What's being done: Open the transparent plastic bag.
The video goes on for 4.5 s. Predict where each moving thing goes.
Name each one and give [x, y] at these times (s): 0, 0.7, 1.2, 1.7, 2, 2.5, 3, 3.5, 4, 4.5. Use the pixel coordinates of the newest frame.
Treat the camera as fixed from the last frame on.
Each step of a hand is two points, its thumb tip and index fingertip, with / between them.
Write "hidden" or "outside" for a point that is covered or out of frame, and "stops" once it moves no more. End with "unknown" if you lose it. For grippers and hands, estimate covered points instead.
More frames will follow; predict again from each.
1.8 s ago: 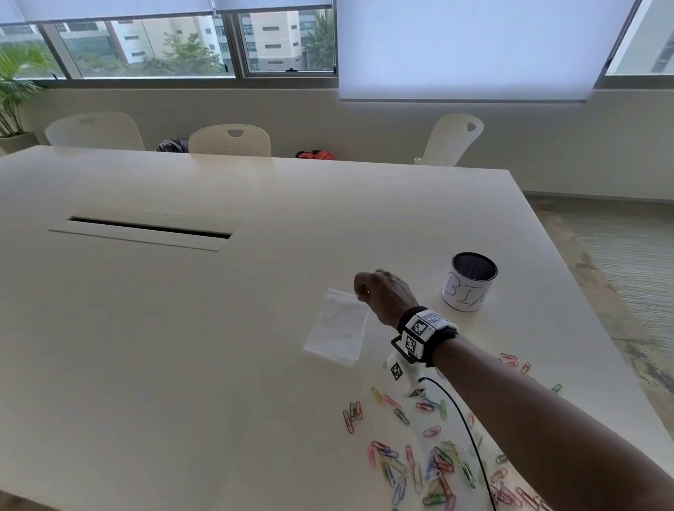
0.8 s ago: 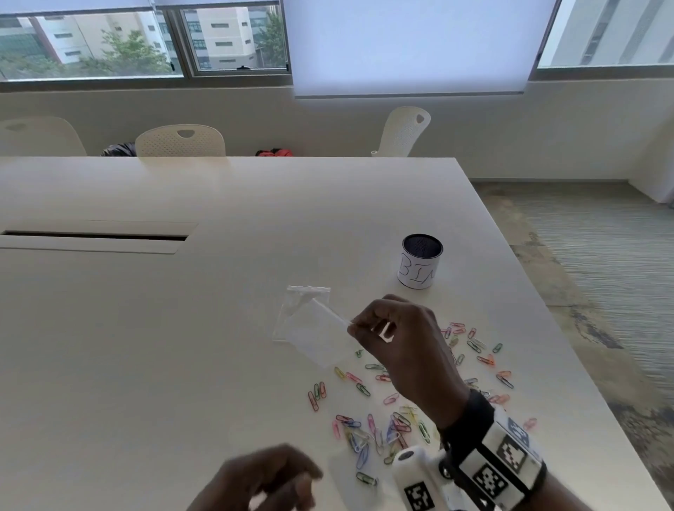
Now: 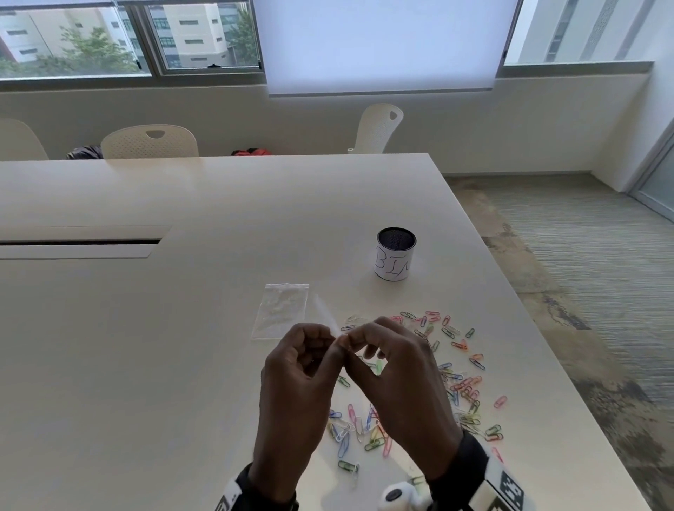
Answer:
transparent zip plastic bag: [325, 318] [332, 319] [319, 325] [351, 318] [347, 332] [349, 341] [340, 332] [321, 321] [331, 345] [334, 331]
left hand: [342, 343]/[338, 342] [344, 350]/[346, 348] [350, 356]/[346, 355] [344, 351]/[341, 357] [339, 345]/[332, 357] [338, 353]/[339, 348] [321, 344]/[321, 337] [317, 331]/[316, 321] [354, 382]/[322, 284] [350, 366]/[324, 298]
right hand: [338, 356]/[341, 347] [344, 365]/[345, 336] [345, 363]/[342, 357] [346, 358]/[346, 360] [358, 354]/[364, 360] [362, 341]/[368, 341] [351, 348]/[364, 342] [323, 327]/[329, 302] [331, 320]/[329, 315] [337, 321]/[340, 290]

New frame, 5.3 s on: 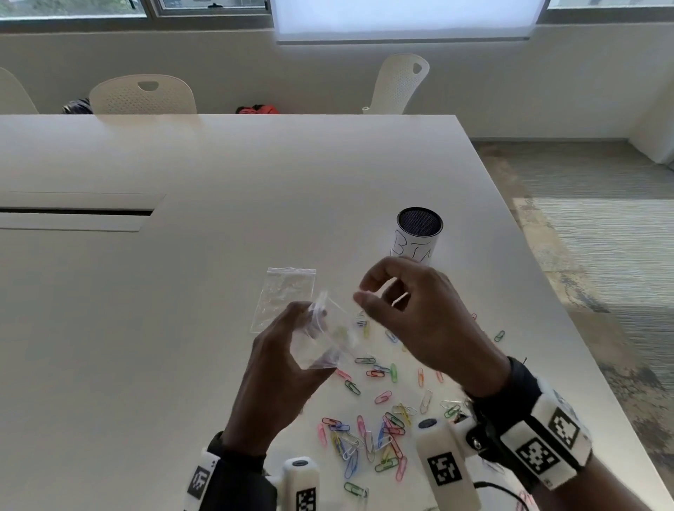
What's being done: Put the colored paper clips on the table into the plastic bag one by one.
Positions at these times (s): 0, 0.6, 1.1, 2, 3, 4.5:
transparent zip plastic bag: [325, 333] [292, 342] [302, 340] [311, 344] [321, 346] [261, 386]
small pinch of colored paper clips: hidden hidden hidden [378, 341] [330, 314] hidden
left hand: [337, 359]/[325, 322] [311, 368]/[297, 331] [318, 367]/[305, 328] [329, 370]/[314, 334] [341, 368]/[328, 333] [285, 405]/[262, 373]
right hand: [357, 294]/[364, 293] [376, 311]/[361, 318] [354, 344]/[326, 334] [383, 340]/[376, 332] [341, 312]/[324, 308] [365, 400]/[337, 370]

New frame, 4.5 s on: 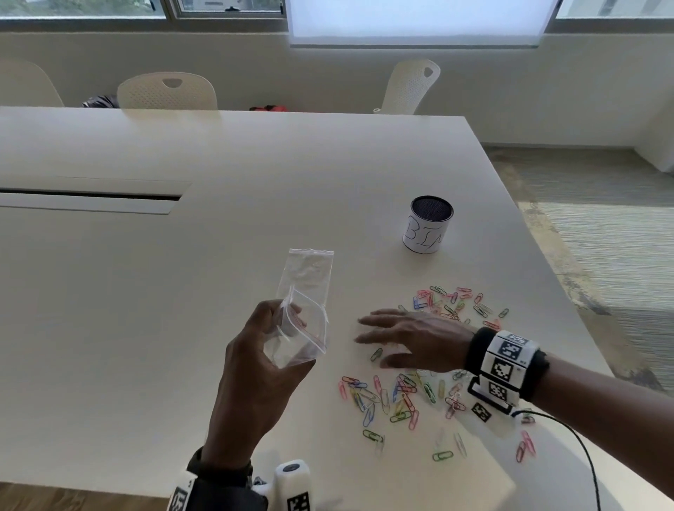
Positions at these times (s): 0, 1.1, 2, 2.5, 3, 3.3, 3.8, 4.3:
transparent zip plastic bag: [297, 332] [333, 338] [353, 344] [361, 328] [372, 309] [375, 299] stops
small pinch of colored paper clips: hidden [402, 319] [360, 310] hidden hidden hidden hidden hidden
small pinch of colored paper clips: hidden hidden hidden hidden hidden hidden [426, 286] [392, 279]
left hand: [317, 350]/[298, 321] [349, 360]/[335, 331] [367, 367]/[361, 331] [377, 352]/[365, 319] [386, 331]/[374, 298] [389, 321]/[377, 289] [388, 319]/[376, 287] [396, 319]/[390, 283]
right hand: [381, 361]/[356, 335] [401, 314]/[400, 312] [365, 315]/[359, 308] [445, 279]/[438, 273] [414, 314]/[412, 296] [425, 307]/[426, 321] [432, 291]/[429, 285] [398, 274]/[391, 275]

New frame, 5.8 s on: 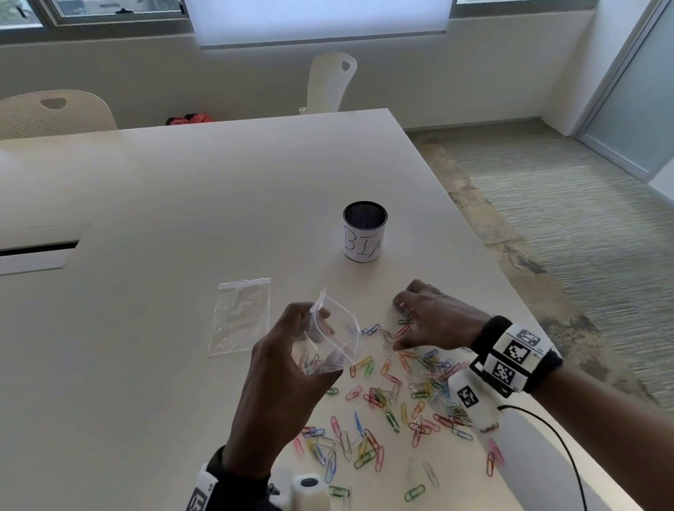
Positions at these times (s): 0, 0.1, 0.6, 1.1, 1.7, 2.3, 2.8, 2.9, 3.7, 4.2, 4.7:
transparent zip plastic bag: [327, 337] [328, 337] [331, 334] [322, 344] [324, 373] [323, 383] [339, 386] [343, 387] [354, 389] [351, 396] [347, 397]
small pinch of colored paper clips: hidden hidden [378, 342] [386, 323] [339, 357] hidden hidden hidden hidden hidden hidden
left hand: [345, 363]/[329, 325] [345, 363]/[329, 324] [350, 361]/[331, 321] [342, 371]/[325, 336] [347, 394]/[334, 361] [344, 408]/[325, 373] [361, 414]/[343, 373] [366, 415]/[347, 376] [378, 419]/[357, 375] [374, 427]/[351, 381] [369, 424]/[348, 384]
right hand: [393, 349]/[396, 304] [385, 357]/[386, 317] [381, 337]/[374, 341] [392, 333]/[392, 329] [339, 359]/[337, 349] [378, 314]/[370, 301] [470, 321]/[456, 303] [469, 324]/[453, 309] [437, 400]/[438, 343] [412, 384]/[402, 357] [416, 363]/[412, 356]

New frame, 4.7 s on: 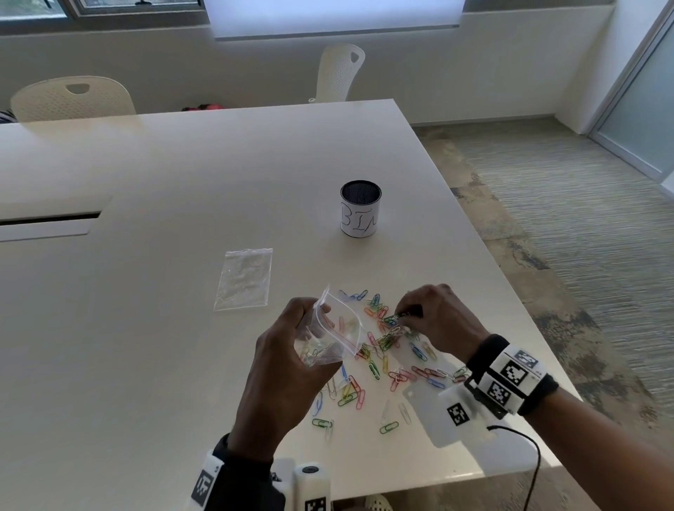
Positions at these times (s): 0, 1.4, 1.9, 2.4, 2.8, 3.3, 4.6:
transparent zip plastic bag: [330, 331] [310, 331] [297, 337] [300, 341] [300, 350] [302, 350] [311, 345]
small pinch of colored paper clips: hidden hidden hidden hidden [393, 339] [384, 338] [317, 325]
left hand: [348, 355]/[330, 319] [328, 352]/[311, 324] [318, 356]/[299, 321] [324, 366]/[304, 325] [322, 374]/[305, 334] [321, 374]/[304, 334] [328, 361]/[315, 327]
right hand: [399, 321]/[395, 315] [343, 276]/[339, 268] [405, 381]/[423, 320] [432, 395]/[441, 361] [385, 367]/[395, 312] [383, 344]/[377, 333] [313, 333]/[303, 335]

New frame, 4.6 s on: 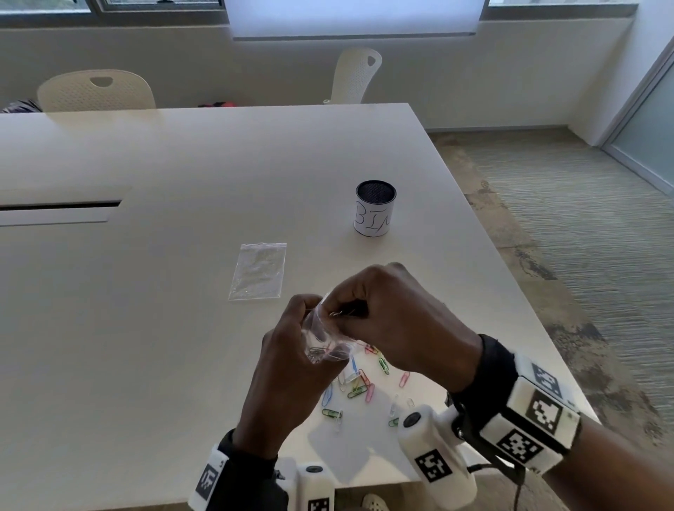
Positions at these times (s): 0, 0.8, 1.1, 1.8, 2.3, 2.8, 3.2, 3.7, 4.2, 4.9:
transparent zip plastic bag: [326, 334] [298, 332] [301, 334] [306, 335] [308, 336] [309, 337] [309, 336] [290, 335] [287, 335] [298, 334]
small pinch of colored paper clips: hidden hidden hidden [369, 328] [370, 310] [324, 320] hidden hidden hidden hidden
left hand: [343, 351]/[332, 316] [317, 346]/[297, 314] [319, 347]/[299, 315] [324, 348]/[305, 317] [328, 349]/[307, 318] [330, 358]/[314, 321] [327, 356]/[307, 321] [313, 350]/[290, 318] [309, 348]/[287, 317] [316, 346]/[297, 316]
right hand: [331, 321]/[321, 323] [382, 361]/[398, 294] [366, 360]/[381, 302] [377, 325]/[372, 326] [373, 313]/[372, 306] [320, 329]/[312, 322] [335, 292]/[331, 285] [383, 284]/[363, 278] [376, 343]/[377, 301] [352, 335]/[352, 336]

